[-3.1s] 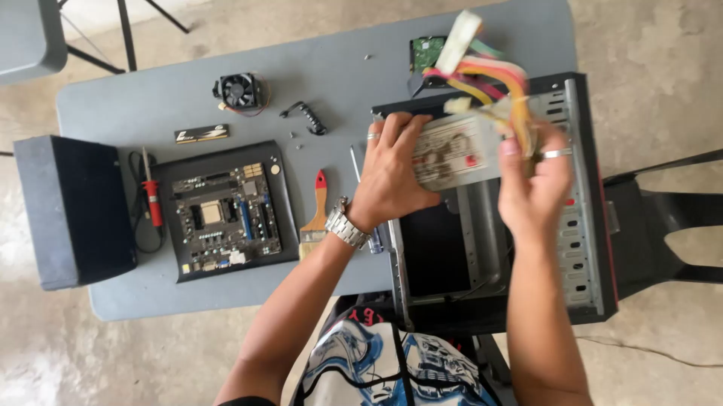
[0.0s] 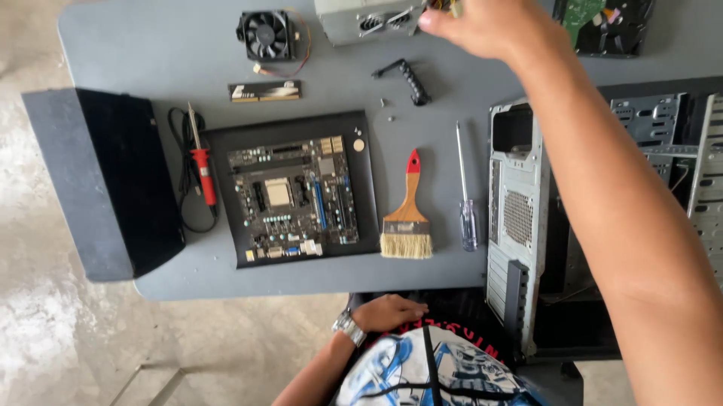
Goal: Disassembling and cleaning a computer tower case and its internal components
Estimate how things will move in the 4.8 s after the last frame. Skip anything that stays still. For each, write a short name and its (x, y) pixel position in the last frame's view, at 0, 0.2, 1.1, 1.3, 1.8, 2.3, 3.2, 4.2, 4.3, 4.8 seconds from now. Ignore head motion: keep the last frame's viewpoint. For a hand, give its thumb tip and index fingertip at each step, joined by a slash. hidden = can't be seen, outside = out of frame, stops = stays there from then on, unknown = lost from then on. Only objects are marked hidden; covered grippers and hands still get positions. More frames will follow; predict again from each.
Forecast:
computer tower case: (604, 226) (604, 226) (609, 205) (602, 203) (595, 202) (634, 215) (691, 216) outside outside outside
black side panel with clear window: hidden hidden (557, 254) (559, 261) (557, 253) hidden hidden outside outside outside
left hand: (421, 313)/(428, 310) (439, 327)/(442, 320) (513, 257)/(488, 224) (505, 255)/(499, 232) (530, 286)/(490, 266) (692, 385)/(624, 326) outside outside outside outside

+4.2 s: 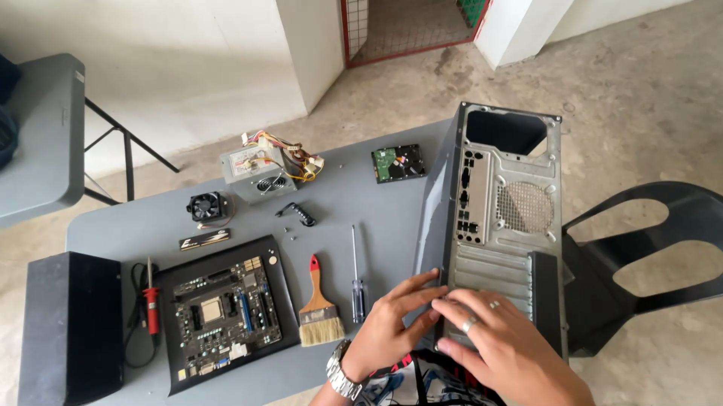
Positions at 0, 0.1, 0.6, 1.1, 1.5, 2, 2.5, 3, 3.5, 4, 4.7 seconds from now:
silver I/O shield plate: (472, 196) (470, 199) (471, 199) (484, 198) (487, 199) (492, 199) (460, 194) (458, 195) (466, 197) (464, 200) (460, 201)
left hand: (436, 315)/(446, 288) (435, 312)/(444, 289) (440, 302)/(450, 293) (448, 303)/(450, 297) (452, 302)/(454, 299) (457, 304)/(458, 300) (458, 304)/(457, 300) (461, 303)/(459, 300) (462, 304)/(461, 301) (464, 303)/(460, 300) (467, 304)/(467, 289)
right hand: (440, 348)/(435, 307) (438, 327)/(438, 295) (503, 283)/(501, 263) (531, 165)/(529, 140) (480, 188)/(487, 181) (494, 138)/(488, 131) (469, 157)/(475, 150) (468, 158)/(470, 153) (454, 157)/(480, 148) (457, 156)/(472, 154) (460, 159)/(466, 150)

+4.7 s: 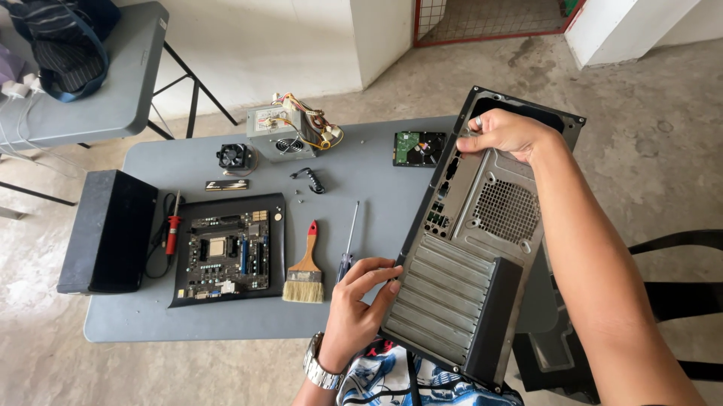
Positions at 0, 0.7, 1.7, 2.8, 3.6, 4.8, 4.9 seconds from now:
silver I/O shield plate: (452, 192) (470, 153) (488, 121) (374, 131) (389, 199) (384, 197) (383, 196)
right hand: (460, 147)/(471, 139) (461, 153)/(462, 147) (488, 124)/(480, 123) (387, 84)/(369, 64) (390, 177)/(383, 179) (382, 180)/(388, 182) (382, 179)/(387, 181)

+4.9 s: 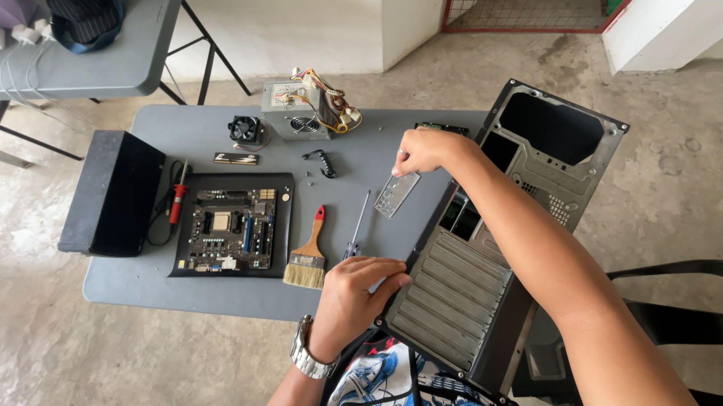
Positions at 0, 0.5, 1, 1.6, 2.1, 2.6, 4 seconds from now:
silver I/O shield plate: (396, 192) (379, 205) (374, 211) (364, 146) (357, 144) stops
black side panel with clear window: hidden (434, 238) (434, 238) (434, 238) (432, 215) (439, 203) (372, 191)
left hand: (407, 277)/(405, 270) (358, 249)/(361, 243) (366, 224)/(371, 233) (362, 154)/(359, 162) (403, 248)/(417, 220) (408, 268)/(418, 223) (325, 218)/(309, 222)
right hand: (397, 174)/(400, 176) (399, 185)/(390, 182) (400, 183)/(399, 175) (394, 173)/(394, 160) (389, 156)/(390, 153) (490, 79)/(502, 66) (523, 114)/(553, 102)

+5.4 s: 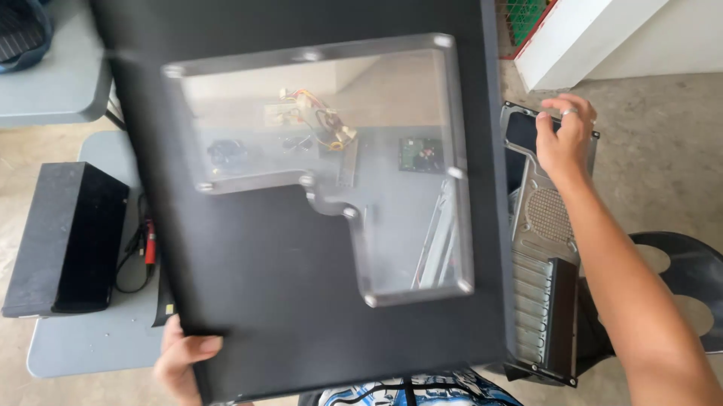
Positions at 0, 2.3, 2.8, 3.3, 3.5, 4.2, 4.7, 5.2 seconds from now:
computer tower case: (548, 242) (544, 120) stops
black side panel with clear window: (322, 192) hidden hidden (513, 231) (506, 233) (546, 240) stops
wooden paintbrush with red tip: (316, 279) (316, 279) (316, 279) (318, 267) (315, 271) (265, 185) (451, 214) (532, 148)
left hand: (222, 345)/(214, 335) (291, 170)/(289, 175) (293, 165)/(283, 160) (334, 274)/(316, 251) (333, 275)/(309, 244) (272, 163)/(280, 160) (477, 224)/(479, 208) (381, 150)/(387, 161)

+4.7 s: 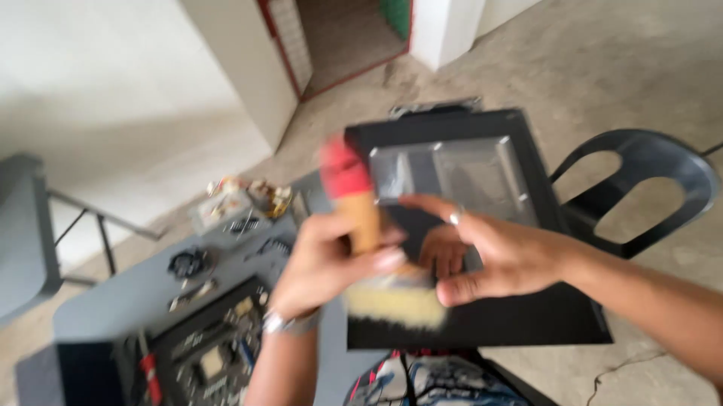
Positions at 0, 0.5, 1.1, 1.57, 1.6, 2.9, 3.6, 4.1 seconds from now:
black side panel with clear window: (474, 226) (474, 226) (452, 233) (434, 216) (433, 212) (474, 240) (498, 254) (488, 236)
wooden paintbrush with red tip: (373, 248) (425, 147) (378, 121) (393, 275) (393, 273) (513, 205) (495, 119) (637, 98)
left hand: (389, 252)/(388, 234) (305, 209)/(322, 210) (336, 176)/(370, 168) (336, 169)/(375, 168) (346, 172)/(379, 173) (392, 220)/(406, 180) (395, 233)/(398, 194) (396, 217)/(403, 183)
right hand: (443, 287)/(404, 202) (424, 143)/(431, 118) (364, 123)/(362, 109) (385, 290)/(363, 283) (381, 286)/(362, 278) (512, 219)/(469, 183) (494, 136)/(472, 119) (619, 95)/(611, 76)

